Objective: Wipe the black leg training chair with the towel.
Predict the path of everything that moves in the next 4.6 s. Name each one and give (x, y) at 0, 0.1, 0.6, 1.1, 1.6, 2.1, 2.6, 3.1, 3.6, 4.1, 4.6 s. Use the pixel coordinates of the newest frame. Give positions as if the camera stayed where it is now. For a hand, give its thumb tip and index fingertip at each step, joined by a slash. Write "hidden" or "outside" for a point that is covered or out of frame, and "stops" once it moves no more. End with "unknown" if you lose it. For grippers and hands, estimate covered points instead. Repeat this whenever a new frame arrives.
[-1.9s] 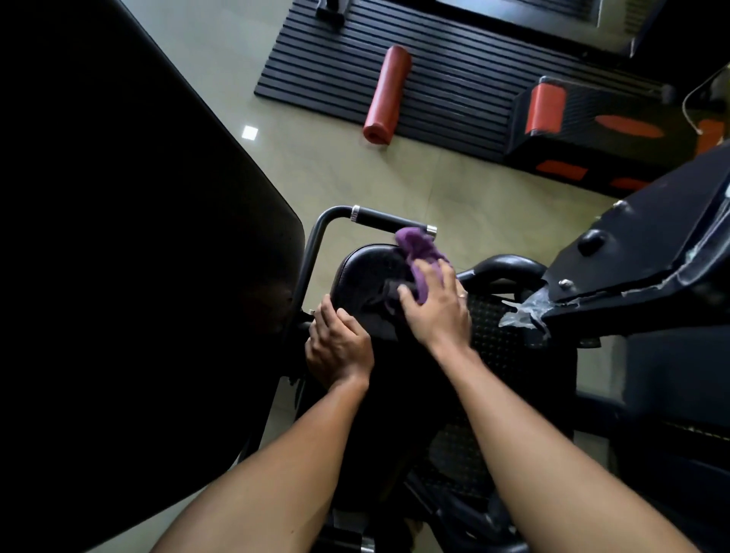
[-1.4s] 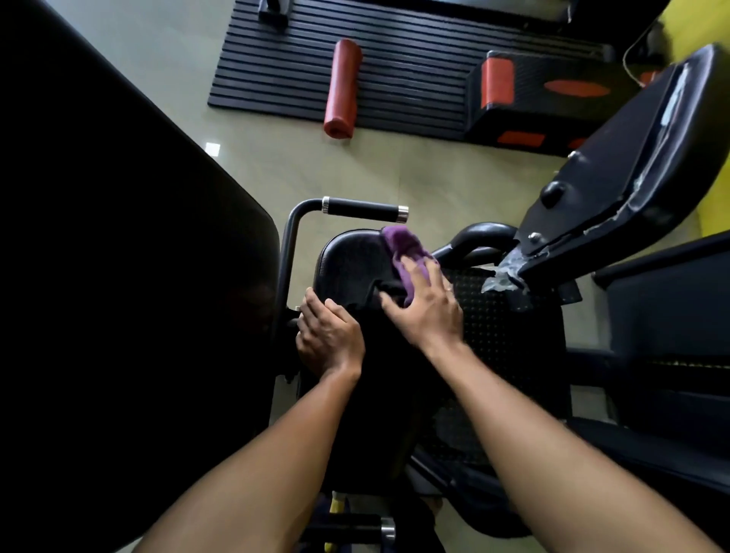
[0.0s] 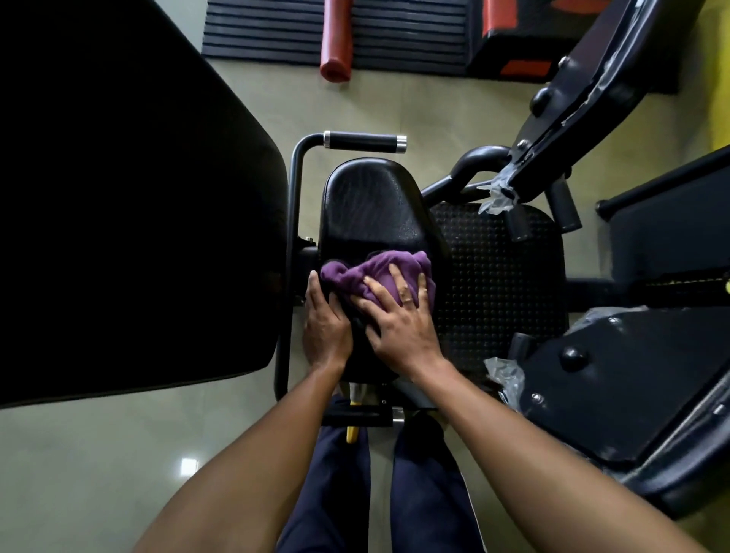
purple towel: (380, 275) (390, 275) (421, 319) (411, 323) (395, 336) (345, 309) (352, 337) (351, 368) (262, 423) hidden hidden
left hand: (333, 293)/(313, 272) (334, 302)/(313, 282) (334, 314)/(312, 295) (333, 314)/(313, 294) (320, 326)/(312, 304) (298, 354)/(293, 336) (302, 371)/(298, 354) (301, 404)/(308, 400) (155, 524)/(193, 486) unknown
right hand: (367, 324)/(360, 297) (378, 322)/(374, 293) (376, 348)/(409, 321) (376, 361)/(399, 333) (378, 383)/(372, 345) (340, 374)/(312, 331) (338, 388)/(309, 364) (394, 397)/(348, 370) (356, 456)/(250, 392) unknown

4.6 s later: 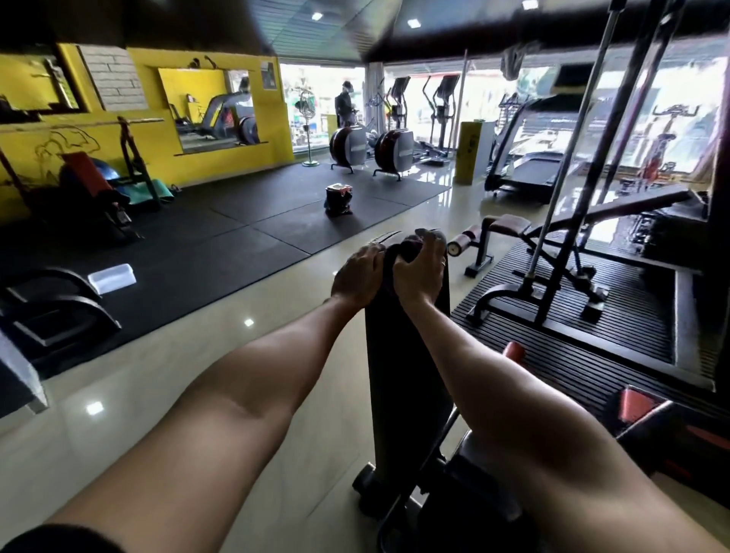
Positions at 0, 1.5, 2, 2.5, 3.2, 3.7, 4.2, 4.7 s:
purple towel: (415, 244) (418, 230) (432, 226) (440, 256) (447, 232) (452, 260) (441, 278) (434, 301)
left hand: (380, 253)/(382, 249) (376, 244)/(390, 237) (378, 244)/(391, 237) (401, 243)/(405, 235) stops
right hand: (401, 251)/(413, 235) (407, 231)/(415, 230) (427, 229)/(443, 215) (435, 261)/(442, 247) (433, 235)/(449, 224) (449, 252)/(449, 254) (431, 273)/(444, 267) (421, 302)/(431, 289)

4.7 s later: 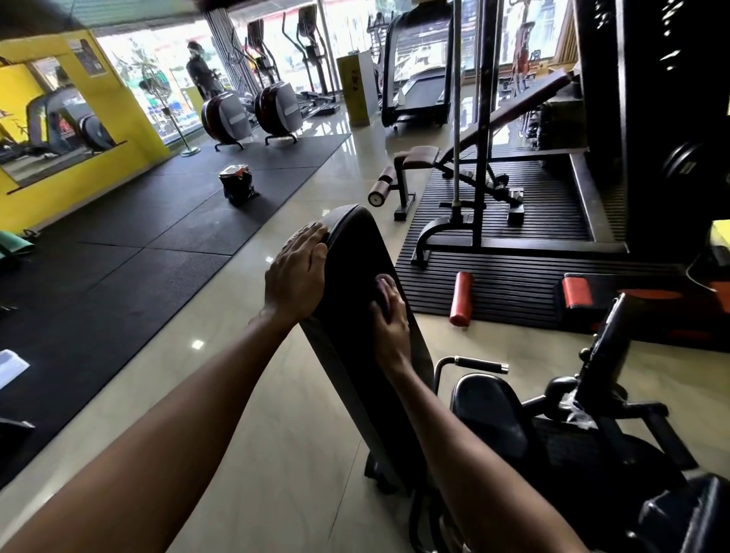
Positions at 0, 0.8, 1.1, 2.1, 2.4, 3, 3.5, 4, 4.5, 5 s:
purple towel: (384, 293) (353, 303) (374, 329) (363, 318) (395, 315) (394, 275) (402, 281) (405, 278) (407, 281) (412, 304)
left hand: (318, 244)/(322, 226) (315, 258)/(322, 238) (314, 257)/(321, 238) (322, 261)/(321, 235) (352, 297)/(360, 264) (363, 297)/(362, 261) (363, 293)/(360, 259) stops
right hand: (371, 302)/(376, 279) (328, 328)/(340, 294) (352, 349)/(371, 314) (337, 348)/(366, 316) (376, 314)/(391, 298) (385, 277)/(396, 263) (390, 284)/(403, 268) (397, 278)/(404, 270) (403, 275)/(398, 278) (407, 303)/(410, 303)

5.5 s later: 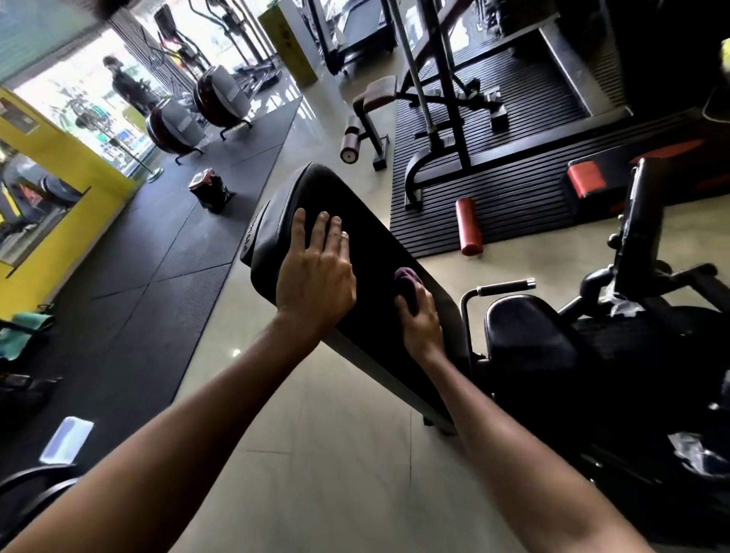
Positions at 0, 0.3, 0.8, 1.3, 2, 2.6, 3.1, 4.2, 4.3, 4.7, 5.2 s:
purple towel: (407, 285) (381, 290) (396, 313) (396, 333) (395, 325) (413, 289) (420, 275) (410, 242) (412, 239) (420, 253) (432, 272)
left hand: (348, 265)/(335, 231) (356, 275)/(344, 242) (375, 314)/(371, 280) (378, 313)/(370, 283) (385, 313)/(372, 282) (385, 310)/(380, 281) (397, 298)/(394, 263) (407, 299)/(401, 260) (409, 301)/(402, 261) (410, 303)/(404, 264) (412, 313)/(407, 273)
right hand: (396, 294)/(403, 276) (372, 311)/(378, 281) (386, 332)/(393, 305) (372, 363)/(392, 321) (373, 359)/(389, 321) (397, 302)/(406, 282) (409, 281)/(411, 268) (404, 242)/(403, 244) (402, 238)/(401, 243) (413, 250)/(413, 252) (422, 276)/(426, 269)

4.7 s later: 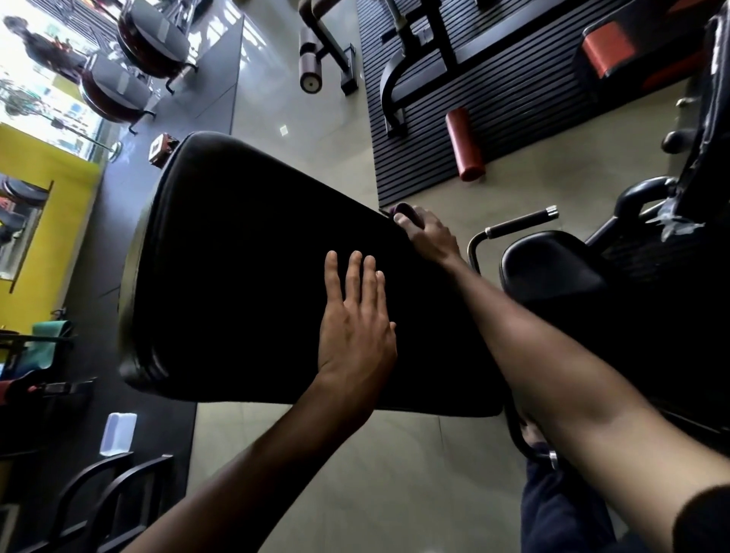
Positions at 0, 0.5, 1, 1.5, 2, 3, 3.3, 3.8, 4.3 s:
purple towel: (406, 216) (426, 241) (455, 288) (472, 328) (483, 359) (487, 379) (491, 357) (486, 341) (489, 332)
left hand: (399, 311)/(381, 255) (405, 321)/(389, 266) (422, 345)/(410, 293) (429, 347)/(417, 298) (446, 357)/(435, 310) (448, 363)/(441, 313) (453, 343)/(441, 302) (446, 312)/(440, 275) (431, 263)/(425, 241)
right hand: (396, 216)/(398, 214) (414, 250)/(418, 236) (443, 291)/(449, 279) (464, 327)/(473, 320) (473, 359)/(482, 349) (475, 382)/(488, 372) (481, 345)/(485, 340) (482, 337)/(485, 326) (476, 330)/(482, 318)

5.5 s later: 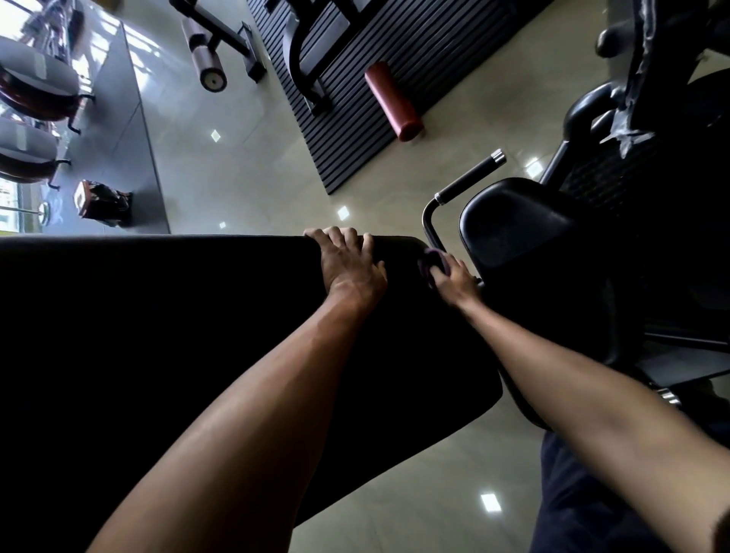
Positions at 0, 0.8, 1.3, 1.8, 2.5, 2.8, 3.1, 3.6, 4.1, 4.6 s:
purple towel: (435, 263) (370, 227) (387, 227) (433, 248) (558, 340) (650, 374) (723, 410) outside outside outside
left hand: (380, 257)/(357, 234) (381, 252)/(359, 232) (389, 250)/(363, 233) (392, 254)/(369, 231) (525, 367)/(501, 345) (579, 401)/(554, 384) (629, 415)/(605, 392) (696, 509)/(681, 469) outside outside
right hand: (424, 262)/(420, 249) (373, 223)/(370, 229) (391, 227)/(388, 229) (422, 259)/(437, 252) (567, 365)/(550, 332) (661, 399)/(639, 358) (722, 432)/(708, 384) outside outside outside

